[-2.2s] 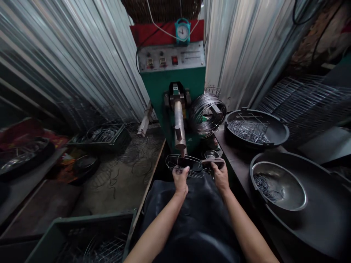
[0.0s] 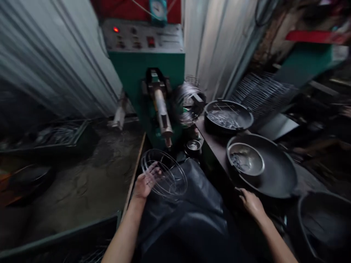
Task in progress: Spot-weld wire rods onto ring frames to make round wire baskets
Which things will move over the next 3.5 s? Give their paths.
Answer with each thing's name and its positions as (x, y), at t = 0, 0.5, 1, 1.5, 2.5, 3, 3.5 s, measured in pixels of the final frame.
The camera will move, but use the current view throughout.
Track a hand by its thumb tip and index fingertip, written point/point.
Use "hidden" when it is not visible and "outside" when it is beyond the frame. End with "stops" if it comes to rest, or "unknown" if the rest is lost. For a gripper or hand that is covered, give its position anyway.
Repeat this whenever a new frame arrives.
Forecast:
round wire basket: (164, 175) (141, 177) (138, 189) (134, 198) (140, 202) (139, 214) (143, 213)
metal pliers: (224, 182) (248, 201) hidden hidden hidden hidden hidden
left hand: (148, 171)/(157, 164) (145, 177)/(132, 160) (148, 185)/(132, 172) (147, 191)/(134, 179) (151, 195)/(142, 184) (151, 199)/(142, 189) (154, 199)/(147, 189)

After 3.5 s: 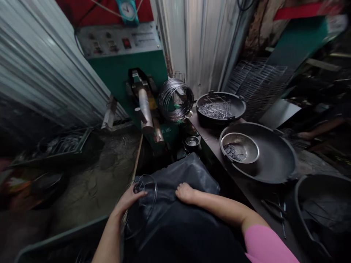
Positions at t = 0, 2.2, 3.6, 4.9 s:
round wire basket: (137, 205) (147, 191) (142, 199) (131, 190)
bunch of small bent wire pieces: hidden (232, 151) (179, 186) (176, 192)
left hand: (146, 191)/(141, 183) (152, 185)/(147, 183) (151, 188)/(145, 181) (145, 183)/(133, 169)
right hand: (179, 195)/(179, 196) (237, 150)/(235, 146) (182, 185)/(178, 183) (163, 180)/(163, 177)

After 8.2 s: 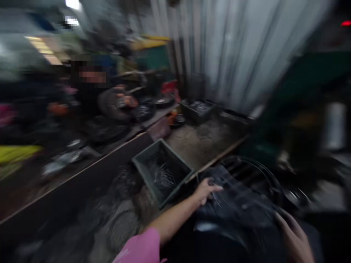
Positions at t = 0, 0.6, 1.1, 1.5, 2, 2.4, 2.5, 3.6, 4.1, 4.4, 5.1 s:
round wire basket: (244, 191) (257, 200) (255, 194) (236, 184) (234, 181) (232, 182) (231, 181) (232, 180) (231, 180) (232, 179) (252, 177)
left hand: (223, 190)/(217, 182) (235, 191)/(229, 186) (228, 187)/(225, 186) (215, 185)/(214, 185) (213, 185)/(212, 183) (211, 184)/(210, 183) (211, 184)/(210, 183) (210, 183)/(209, 181) (211, 183)/(210, 182) (211, 182)/(210, 181) (227, 177)/(222, 164)

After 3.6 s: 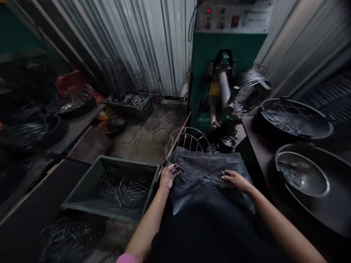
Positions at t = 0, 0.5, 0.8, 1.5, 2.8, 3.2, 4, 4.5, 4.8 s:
round wire basket: (188, 152) (188, 153) (188, 151) (198, 141) (205, 141) (207, 141) (208, 137) (211, 143) (210, 144)
left hand: (173, 165)/(171, 165) (173, 165)/(172, 165) (173, 164)/(172, 164) (182, 152)/(174, 144) (193, 149)/(186, 141) (196, 148)/(190, 143) (195, 142)/(190, 140) (196, 142)/(192, 142) (196, 143)/(191, 144)
right hand: (221, 177)/(221, 178) (222, 179)/(221, 180) (221, 179)/(221, 180) (235, 167)/(234, 168) (238, 166)/(239, 168) (238, 166)/(238, 169) (236, 165)/(236, 167) stops

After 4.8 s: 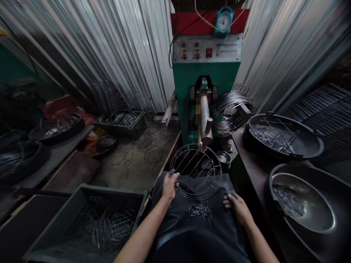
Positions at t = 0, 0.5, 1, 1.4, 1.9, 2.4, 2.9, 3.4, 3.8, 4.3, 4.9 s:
round wire basket: (196, 171) (198, 158) (198, 155) (195, 156) (188, 156) (191, 150) (191, 147) (191, 146) (192, 147) (191, 149) (189, 150)
small bent wire piece: (228, 194) (225, 193) (215, 165) (219, 170) (214, 170) (207, 159) (207, 156) (207, 154) hidden hidden hidden
left hand: (179, 172)/(176, 171) (183, 157)/(178, 162) (185, 149)/(179, 152) (182, 152)/(176, 155) (173, 156)/(168, 161) (177, 146)/(171, 151) (177, 144)/(171, 148) (178, 142)/(172, 146) (178, 143)/(173, 147) (177, 144)/(173, 149) (175, 147)/(170, 151)
right hand: (226, 194)/(226, 194) (224, 193)/(226, 194) (213, 166)/(211, 166) (220, 170)/(217, 169) (215, 170)/(212, 170) (205, 161)/(204, 162) (204, 157)/(204, 159) (205, 155)/(205, 156) (221, 167)/(218, 166) (229, 190)/(227, 192) (227, 195)/(226, 194)

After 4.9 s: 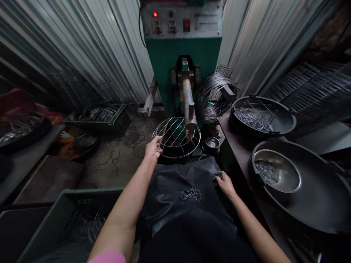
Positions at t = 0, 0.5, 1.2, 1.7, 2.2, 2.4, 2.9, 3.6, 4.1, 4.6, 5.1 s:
right hand: (216, 176)/(216, 175) (210, 177)/(210, 177) (191, 147)/(191, 148) (191, 145)/(191, 146) (190, 142)/(190, 143) (200, 142)/(198, 141) (215, 174)/(213, 173) (205, 155)/(202, 153) (188, 151)/(186, 151) stops

